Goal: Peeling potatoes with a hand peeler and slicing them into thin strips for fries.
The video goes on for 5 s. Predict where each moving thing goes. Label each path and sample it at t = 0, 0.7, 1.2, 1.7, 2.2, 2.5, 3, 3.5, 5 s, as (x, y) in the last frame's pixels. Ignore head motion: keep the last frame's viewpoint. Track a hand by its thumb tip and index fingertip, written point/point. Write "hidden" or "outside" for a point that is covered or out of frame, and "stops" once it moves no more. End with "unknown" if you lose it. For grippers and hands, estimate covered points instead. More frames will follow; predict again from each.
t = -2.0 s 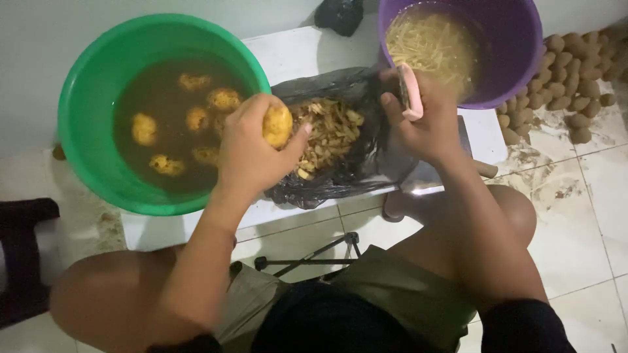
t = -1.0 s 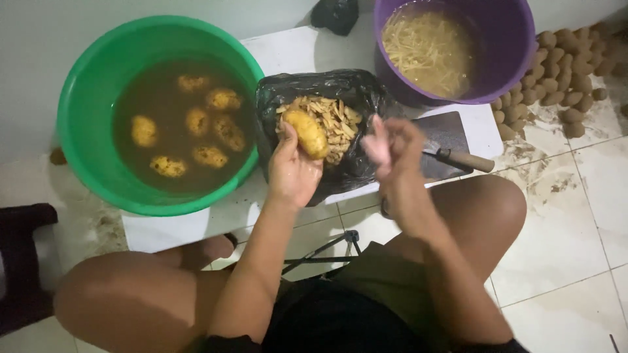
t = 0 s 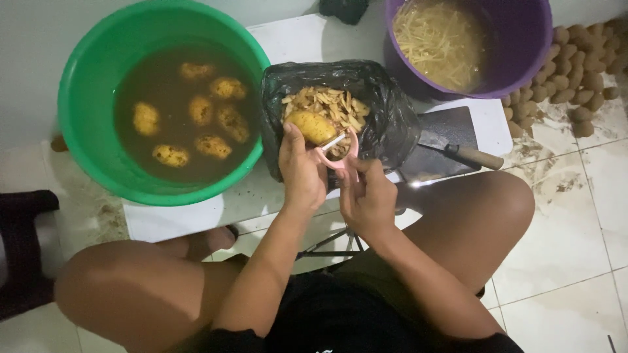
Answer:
yellow potato: (313, 128) (310, 137) (310, 133) (310, 132) (309, 129) (313, 132) (318, 132) (338, 145) (321, 136)
pink hand peeler: (339, 157) (336, 150) (337, 150) (338, 141) (330, 151) (330, 152) (333, 146) (347, 122) (350, 126)
left hand: (289, 124)/(303, 111) (290, 131)/(315, 126) (286, 128)/(297, 130) (296, 125)/(298, 112) (288, 124)/(296, 111) (289, 124)/(296, 108) (303, 128)/(302, 112) (331, 132)/(331, 111) (302, 120)/(327, 134)
right hand: (345, 172)/(351, 168) (339, 160)/(344, 156) (341, 164)/(344, 160) (344, 154)/(345, 152) (337, 166)/(338, 164) (335, 166)/(337, 162) (339, 162)/(340, 159) (356, 133)/(359, 134) (361, 137)/(358, 143)

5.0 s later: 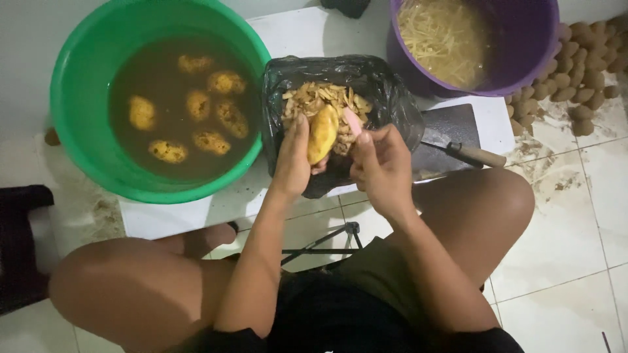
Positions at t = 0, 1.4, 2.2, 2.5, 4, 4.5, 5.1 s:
yellow potato: (323, 134) (302, 127) (303, 129) (307, 132) (314, 136) (309, 128) (307, 126)
pink hand peeler: (353, 124) (327, 159) (328, 156) (328, 150) (349, 112) (339, 156) (334, 158)
left hand: (303, 118)/(329, 132) (281, 120)/(300, 111) (280, 126)/(294, 112) (291, 130)/(300, 112) (293, 115)/(323, 125) (288, 110)/(312, 105) (284, 124)/(294, 108)
right hand: (365, 135)/(361, 142) (335, 171)/(337, 171) (336, 169)/(336, 168) (333, 164)/(336, 162) (360, 121)/(358, 130) (350, 168)/(350, 164) (341, 178)/(341, 171)

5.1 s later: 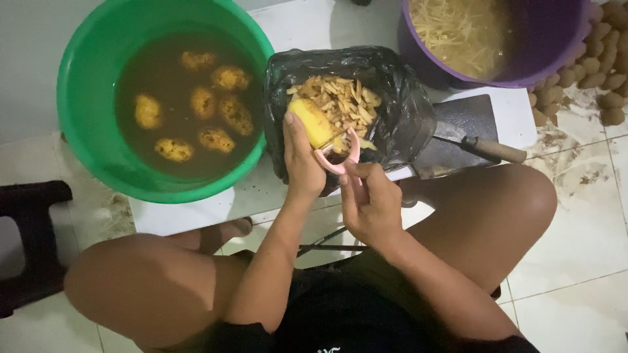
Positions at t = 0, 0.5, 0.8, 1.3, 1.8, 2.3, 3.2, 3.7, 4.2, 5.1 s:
yellow potato: (311, 123) (310, 126) (312, 127) (314, 129) (317, 131) (329, 131) (326, 129) (345, 146) (314, 129) (305, 124)
pink hand peeler: (339, 157) (339, 153) (340, 148) (340, 143) (342, 141) (355, 128) (343, 140) (353, 120) (356, 112) (330, 158)
left hand: (286, 122)/(297, 104) (295, 124)/(305, 108) (298, 127)/(310, 114) (302, 128)/(310, 115) (304, 128)/(307, 114) (318, 133)/(311, 112) (315, 134)/(312, 114) (333, 140)/(342, 123) (293, 113)/(314, 110) (281, 116)/(316, 119)
right hand: (346, 177)/(346, 170) (347, 171)/(345, 166) (350, 167)/(349, 161) (349, 163)/(346, 157) (351, 161)/(348, 153) (372, 143)/(366, 138) (355, 154)/(351, 149) (368, 134)/(364, 134) (369, 126)/(367, 131) (339, 174)/(339, 171)

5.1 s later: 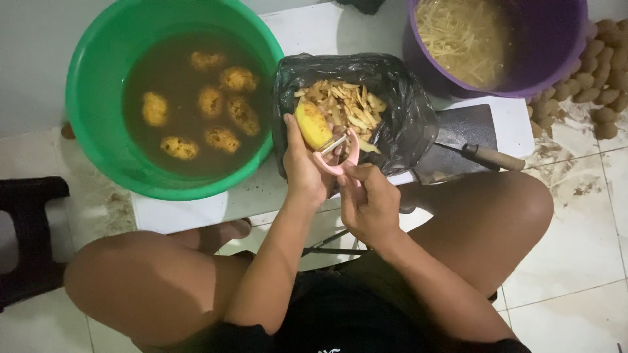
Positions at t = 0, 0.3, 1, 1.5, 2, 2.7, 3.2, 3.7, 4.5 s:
yellow potato: (314, 126) (312, 128) (321, 134) (329, 130) (331, 130) (334, 137) (328, 136) (346, 151) (333, 141)
pink hand peeler: (338, 159) (332, 161) (335, 153) (343, 145) (345, 142) (363, 121) (339, 148) (356, 118) (372, 123)
left hand: (291, 117)/(324, 121) (287, 119)/(323, 122) (293, 133)/(317, 122) (311, 127)/(326, 112) (312, 132)/(322, 110) (313, 118)/(340, 110) (303, 126)/(327, 113) (335, 129)/(354, 140) (318, 113)/(343, 131)
right hand: (346, 175)/(346, 172) (339, 177)/(339, 173) (342, 170)/(343, 166) (350, 166)/(350, 161) (353, 161)/(351, 154) (377, 136)/(372, 134) (347, 166)/(346, 161) (368, 131)/(366, 131) (384, 139)/(380, 136)

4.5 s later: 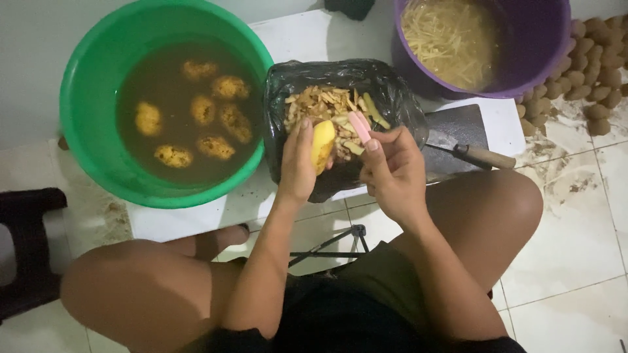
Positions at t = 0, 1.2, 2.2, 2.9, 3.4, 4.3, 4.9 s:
yellow potato: (322, 146) (313, 139) (303, 131) (311, 137) (317, 136) (314, 136) (297, 132)
pink hand peeler: (360, 127) (360, 124) (327, 164) (328, 159) (332, 150) (352, 126) (324, 166)
left hand: (306, 119)/(332, 136) (303, 113)/(325, 126) (273, 120)/(314, 126) (285, 136)/(304, 117) (297, 143)/(312, 121) (282, 116)/(323, 113) (269, 117)/(307, 114)
right hand: (372, 142)/(369, 140) (370, 138)/(368, 138) (336, 180)/(334, 178) (337, 175)/(336, 172) (343, 168)/(340, 163) (364, 140)/(366, 145) (335, 181)/(335, 179)

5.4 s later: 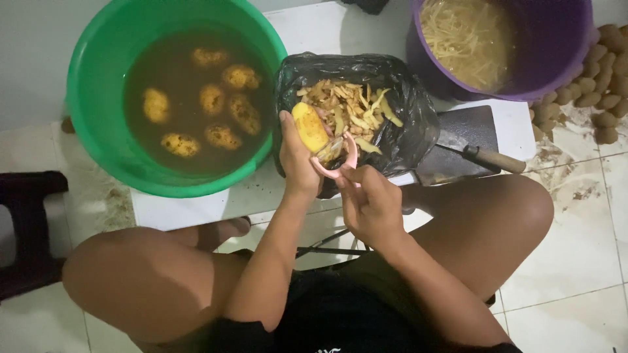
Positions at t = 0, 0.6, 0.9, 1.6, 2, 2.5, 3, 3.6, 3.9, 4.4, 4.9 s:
yellow potato: (310, 127) (319, 134) (324, 135) (341, 144) (315, 130) (306, 128) (313, 135) (321, 137) (324, 138) (335, 149) (327, 140)
pink hand peeler: (335, 161) (337, 156) (339, 150) (359, 111) (353, 144) (333, 162) (332, 161) (335, 154) (337, 152) (345, 139) (363, 122)
left hand: (281, 115)/(323, 115) (296, 136)/(330, 115) (296, 138)/(326, 118) (321, 122)/(346, 137) (287, 109)/(319, 114) (274, 111)/(318, 118) (283, 115)/(316, 120) (290, 136)/(311, 117) (303, 145)/(323, 123) (314, 148)/(320, 124) (297, 121)/(322, 119)
right hand: (343, 178)/(343, 176) (344, 174)/(344, 172) (346, 168)/(344, 168) (372, 126)/(368, 130) (361, 159)/(362, 156) (341, 179)/(340, 175) (338, 178)/(340, 173) (343, 172)/(343, 170) (347, 169)/(343, 164) (358, 155)/(355, 155) (378, 136)/(373, 139)

